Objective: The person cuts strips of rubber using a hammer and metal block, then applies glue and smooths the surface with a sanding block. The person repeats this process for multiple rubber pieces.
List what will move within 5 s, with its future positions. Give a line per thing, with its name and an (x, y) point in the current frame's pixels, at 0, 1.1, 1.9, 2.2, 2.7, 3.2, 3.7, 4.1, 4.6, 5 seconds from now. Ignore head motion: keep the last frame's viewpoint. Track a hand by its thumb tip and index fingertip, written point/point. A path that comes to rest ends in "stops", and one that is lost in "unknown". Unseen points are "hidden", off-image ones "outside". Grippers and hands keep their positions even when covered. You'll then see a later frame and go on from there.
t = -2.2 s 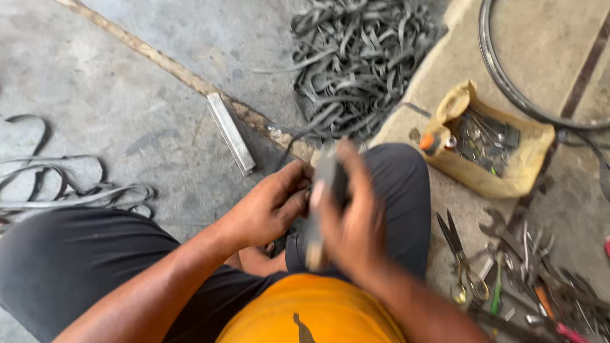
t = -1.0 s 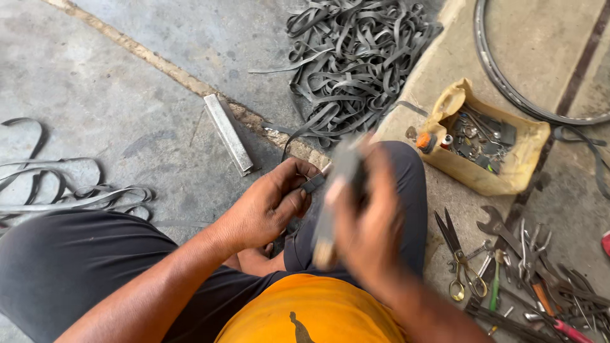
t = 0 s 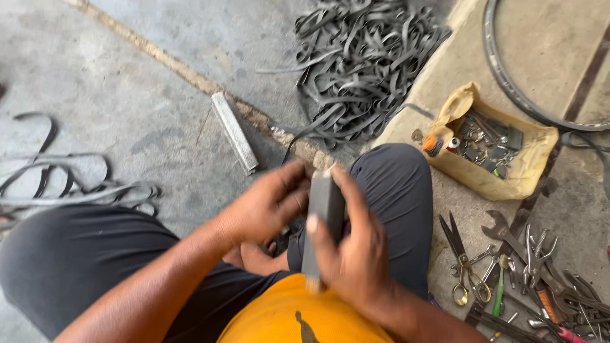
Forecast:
grey sanding block: (322, 227) (400, 153) (440, 215) stops
red and yellow glue tube: (453, 145) (453, 145) (453, 145) (453, 145) (453, 145) (461, 145) (407, 142) (329, 188) (322, 193) (326, 198)
small black glue cap: (456, 141) (456, 141) (456, 141) (456, 141) (456, 141) (467, 141) (419, 163) (355, 192) hidden hidden
long grey rubber strips: (305, 185) (337, 199) (318, 175) (321, 182) (326, 178) (323, 185) (311, 158) (313, 166) (317, 171) (322, 178)
left hand: (311, 193)/(322, 181) (324, 207)/(341, 192) (318, 176)/(327, 164) (325, 185)/(333, 155) (327, 182)/(328, 180) (319, 185)/(320, 196) (304, 160)/(313, 164) (313, 171)/(314, 182) (313, 174)/(313, 185) (318, 182)/(317, 192)
right hand: (313, 209)/(341, 159) (397, 142)/(433, 113) (389, 209)/(390, 188) (390, 148)/(407, 131) (332, 179)/(336, 183) (452, 142)/(466, 131) (390, 154)/(408, 154) (331, 189)/(335, 178) (332, 198)/(327, 188) (331, 213)/(325, 202)

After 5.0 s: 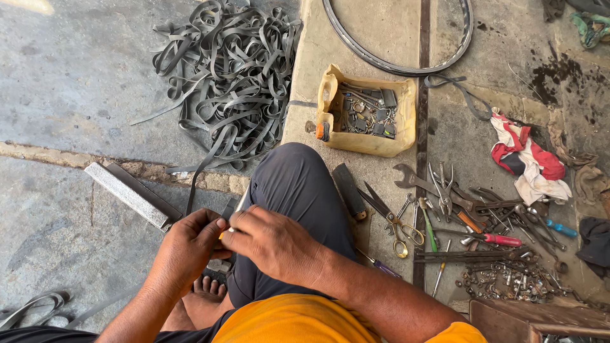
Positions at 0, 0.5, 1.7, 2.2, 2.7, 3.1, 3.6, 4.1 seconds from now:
red and yellow glue tube: (225, 234) (224, 229) (225, 190) (211, 200) (210, 202) (206, 205) (217, 196) (217, 195)
long grey rubber strips: (226, 212) (213, 209) (225, 217) (226, 222) stops
left hand: (223, 218)/(228, 227) (210, 214)/(219, 220) (216, 225)/(227, 224) (217, 225)/(229, 219) stops
right hand: (234, 247)/(226, 239) (368, 162)/(371, 160) (257, 174)/(265, 143) (244, 183)/(256, 150) (244, 185)/(255, 153) (241, 188)/(252, 155) (249, 178)/(262, 146) (247, 178)/(262, 145)

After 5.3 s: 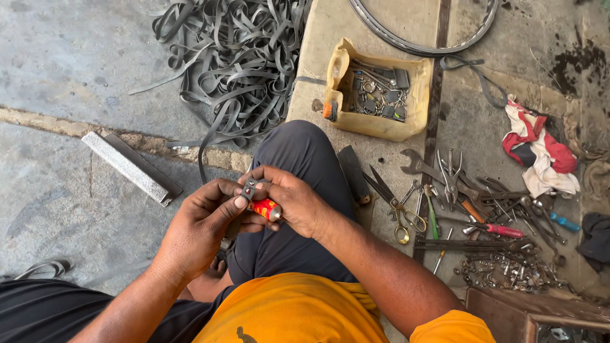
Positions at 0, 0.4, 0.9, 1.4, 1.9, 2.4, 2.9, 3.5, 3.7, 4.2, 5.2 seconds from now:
grey sanding block: (354, 175) (354, 175) (354, 175) (354, 175) (354, 175) (354, 175) (354, 175) (354, 175) (354, 175) (354, 162) (304, 226)
red and yellow glue tube: (266, 208) (253, 198) (236, 202) (216, 217) (214, 218) (218, 215) (233, 197) (336, 74) (334, 79) (328, 92) (328, 92)
small black glue cap: (380, 160) (350, 170) (297, 187) (261, 199) (260, 200) (262, 198) (267, 188) (295, 142) (305, 126) (330, 85) (330, 85)
long grey rubber strips: (247, 192) (233, 181) (233, 180) (233, 184) (232, 185) (236, 182) (241, 179) (239, 182) (246, 184) (267, 193) (307, 209)
left hand: (240, 197)/(251, 199) (225, 184)/(233, 187) (225, 182)/(232, 185) (229, 188)/(235, 191) (228, 189)/(234, 190) (233, 189)/(238, 190) (234, 189)/(240, 189) (232, 188)/(239, 191) (238, 191)/(245, 198) (259, 200)/(261, 205) (297, 217)/(299, 205)
right hand: (257, 187)/(241, 186) (372, 159)/(382, 149) (307, 186)/(304, 174) (270, 203)/(265, 192) (267, 204)/(266, 193) (267, 195)/(270, 181) (267, 181)/(261, 172) (348, 75)/(352, 73) (338, 80)/(351, 77) (360, 167)/(366, 156) (325, 225)/(328, 197)

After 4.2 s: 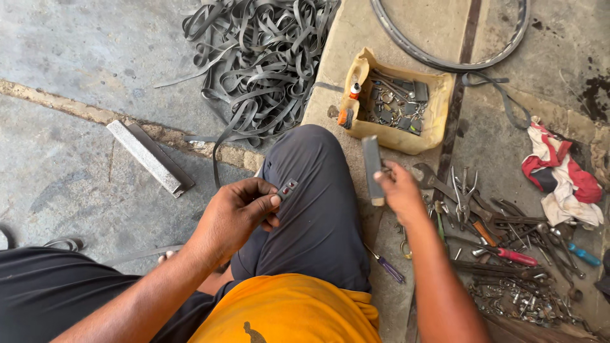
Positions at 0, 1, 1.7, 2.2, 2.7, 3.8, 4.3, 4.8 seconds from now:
grey sanding block: (373, 171) (320, 226) stops
long grey rubber strips: (285, 191) (322, 210) (318, 214) (318, 214) (319, 215) (317, 211) (318, 212) (317, 220)
left hand: (277, 197)/(279, 202) (312, 218)/(314, 206) (314, 219)/(316, 205) (312, 221)/(315, 205) stops
right hand: (377, 176)/(383, 166) (339, 228)/(345, 201) (326, 256)/(325, 212) (329, 260)/(325, 211) (329, 255)/(329, 209) (321, 261)/(321, 214) (321, 261)/(323, 214) (320, 258)/(327, 214)

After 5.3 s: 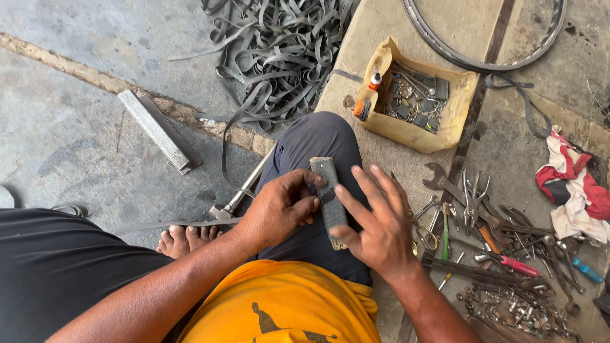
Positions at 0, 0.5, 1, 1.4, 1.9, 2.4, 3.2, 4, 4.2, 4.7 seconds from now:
grey sanding block: (330, 203) (360, 178) (374, 191) stops
long grey rubber strips: (325, 197) (277, 154) (210, 102) (233, 119) (223, 111) (196, 105) (220, 114) (218, 118) (210, 114) (217, 116)
left hand: (316, 201)/(322, 184) (275, 162)/(278, 151) (205, 107)/(204, 106) (232, 127)/(229, 123) (219, 124)/(216, 118) (198, 117)/(193, 111) (212, 124)/(208, 120) (209, 125)/(208, 121) (201, 122)/(203, 118) (210, 125)/(214, 117)
right hand: (336, 229)/(342, 188) (358, 201)/(392, 163) (375, 179)/(386, 160) (242, 213)/(232, 186) (233, 201)/(233, 183) (213, 239)/(207, 172) (230, 201)/(225, 183) (258, 197)/(248, 186) (266, 190)/(254, 181) (239, 212)/(222, 175)

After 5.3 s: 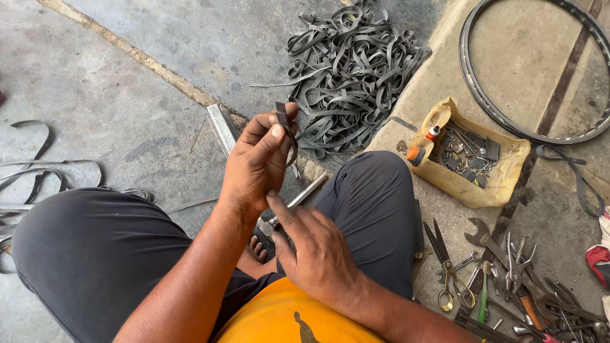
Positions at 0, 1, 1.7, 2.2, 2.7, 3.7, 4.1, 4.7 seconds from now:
long grey rubber strips: (283, 119) (293, 125) (286, 125) (301, 135) (284, 126) (340, 164) (346, 170) (358, 192)
left hand: (279, 127)/(276, 123) (290, 136)/(287, 128) (286, 134)/(280, 129) (292, 141)/(288, 131) (285, 134)/(278, 128) (324, 170)/(322, 165) (328, 176)/(326, 170) (340, 197)/(334, 190)
right hand: (279, 235)/(278, 192) (280, 215)/(285, 183) (266, 236)/(281, 170) (279, 216)/(287, 183) (275, 223)/(279, 185) (340, 176)/(332, 159) (342, 182)/(342, 164) (353, 204)/(352, 183)

